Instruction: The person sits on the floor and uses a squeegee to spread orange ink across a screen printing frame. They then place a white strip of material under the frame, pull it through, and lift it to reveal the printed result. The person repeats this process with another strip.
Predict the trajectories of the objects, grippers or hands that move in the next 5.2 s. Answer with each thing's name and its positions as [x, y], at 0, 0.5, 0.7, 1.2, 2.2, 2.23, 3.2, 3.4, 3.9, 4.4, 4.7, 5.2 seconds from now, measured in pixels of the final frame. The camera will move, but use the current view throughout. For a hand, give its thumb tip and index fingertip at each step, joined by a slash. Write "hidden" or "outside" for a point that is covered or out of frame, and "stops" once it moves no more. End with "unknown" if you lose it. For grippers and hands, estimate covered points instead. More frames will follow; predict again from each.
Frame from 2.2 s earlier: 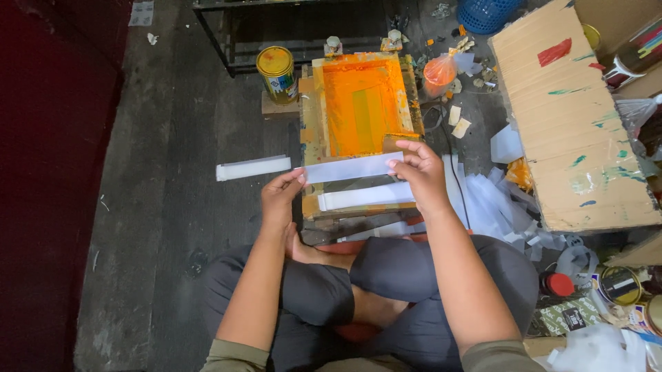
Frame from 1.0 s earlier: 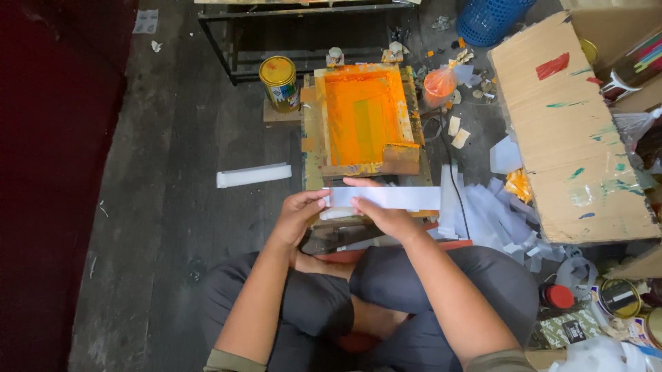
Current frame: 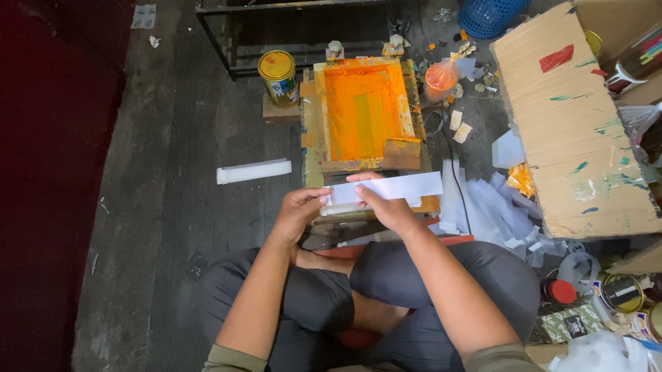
translucent white strip: [384, 189] [361, 183] [356, 180] [349, 176] [319, 196] [319, 196] [339, 180] [337, 178] [351, 166] [372, 181] [372, 181] [366, 201]
left hand: [327, 201]/[327, 190] [313, 190]/[309, 184] [309, 186]/[304, 183] [308, 185]/[300, 181] [348, 200]/[340, 184] [346, 200]/[338, 185] [301, 175]/[301, 170] [298, 173]/[298, 172] [318, 194]/[306, 183] [375, 229]/[372, 220] [374, 229]/[371, 216] [364, 234]/[362, 222]
right hand: [359, 189]/[350, 180] [374, 177]/[366, 169] [384, 172]/[377, 162] [394, 168]/[386, 159] [367, 197]/[364, 191] [366, 197]/[364, 192] [383, 182]/[382, 180] [384, 177]/[385, 173] [396, 124]/[403, 108] [362, 130]/[367, 116] [362, 130]/[368, 116] [375, 175]/[369, 134]

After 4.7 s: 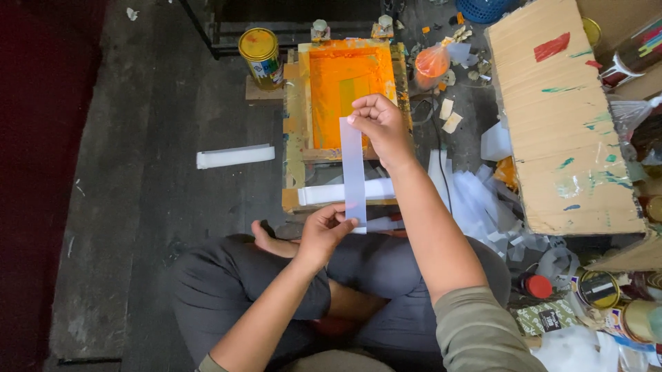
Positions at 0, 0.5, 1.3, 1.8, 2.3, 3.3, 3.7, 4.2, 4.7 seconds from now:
translucent white strip: [353, 175] [346, 196] [340, 203] [345, 152] [354, 134] [351, 136] [353, 151] [353, 151] hidden
wooden screen printing frame with orange ink: [351, 98] [351, 98] [350, 95] [350, 70] [350, 68] [349, 70] [352, 73] [350, 95] [349, 101]
small wooden squeegee: [383, 152] [383, 152] [383, 152] [383, 152] [383, 152] [383, 152] [383, 152] [375, 148] [370, 146]
left hand: [357, 223]/[355, 209] [346, 227]/[345, 214] [339, 230]/[335, 218] [345, 182]/[339, 172] [357, 185]/[345, 171] [367, 192]/[354, 173] [360, 200]/[352, 173] [300, 192]/[295, 175] [313, 218]/[315, 184]
right hand: [348, 120]/[354, 105] [362, 166]/[357, 123] [368, 146]/[360, 129] [370, 106]/[376, 88] [372, 104]/[372, 86] [373, 105]/[374, 85] [373, 113]/[374, 91] [372, 153]/[360, 127] [368, 163]/[373, 125]

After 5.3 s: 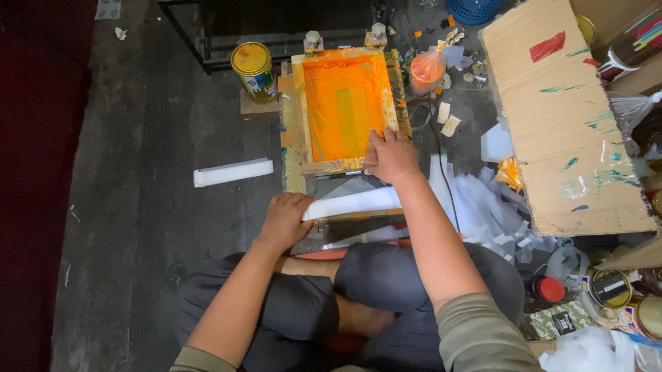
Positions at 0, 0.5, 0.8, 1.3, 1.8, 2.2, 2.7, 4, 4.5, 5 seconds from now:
small wooden squeegee: [371, 154] [374, 153] [352, 129] [337, 118] [340, 144] [338, 107] [341, 144] [336, 133] [341, 141] [336, 110]
left hand: [312, 223]/[315, 201] [313, 223]/[313, 203] [315, 225]/[314, 204] [318, 226]/[317, 206] [317, 220]/[315, 196] [318, 220]/[316, 192] [320, 219]/[313, 192] [321, 220]/[318, 192] [320, 217]/[315, 191] [326, 224]/[322, 199]
right hand: [369, 170]/[372, 133] [379, 165]/[369, 143] [363, 137]/[353, 131] [347, 131]/[333, 112] [348, 149]/[343, 147] [344, 117]/[341, 111] [353, 151]/[340, 140] [347, 143]/[336, 128] [349, 147]/[346, 144] [345, 118]/[338, 105]

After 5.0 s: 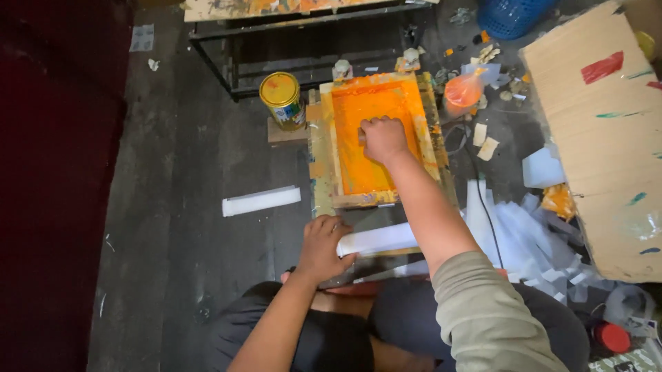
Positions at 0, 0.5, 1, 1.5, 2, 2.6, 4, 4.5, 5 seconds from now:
small wooden squeegee: [363, 135] [369, 170] [370, 144] [361, 138] [370, 183] [363, 133] [364, 134] [370, 162] [371, 163]
left hand: [356, 257]/[352, 230] [353, 255]/[348, 227] [356, 257]/[350, 224] [366, 263]/[356, 228] [360, 261]/[351, 222] [367, 261]/[353, 226] [353, 235]/[344, 220] [344, 230]/[334, 219] [340, 226]/[333, 210]
right hand: [373, 143]/[365, 130] [381, 184]/[370, 165] [380, 155]/[373, 151] [369, 147]/[359, 130] [379, 189]/[369, 179] [375, 144]/[362, 126] [373, 137]/[369, 136] [381, 176]/[370, 157] [382, 171]/[373, 167]

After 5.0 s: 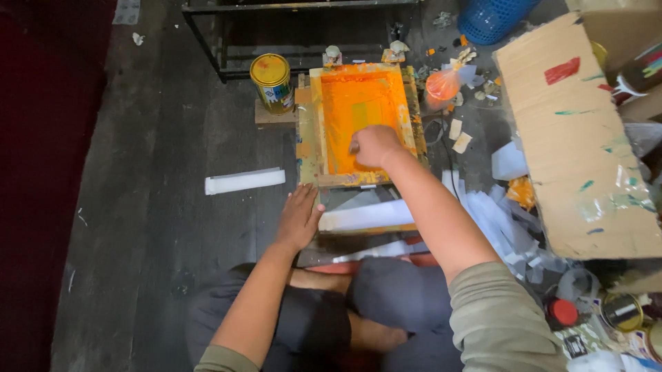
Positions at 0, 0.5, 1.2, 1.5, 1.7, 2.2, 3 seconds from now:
small wooden squeegee: [355, 146] [351, 132] [354, 149] [351, 119] [351, 128] [353, 165] [350, 131]
right hand: [365, 153]/[356, 149] [362, 141]/[352, 125] [365, 158]/[355, 154] [361, 128]/[356, 123] [361, 140]/[351, 121] [363, 174]/[355, 169] [360, 139]/[350, 124]

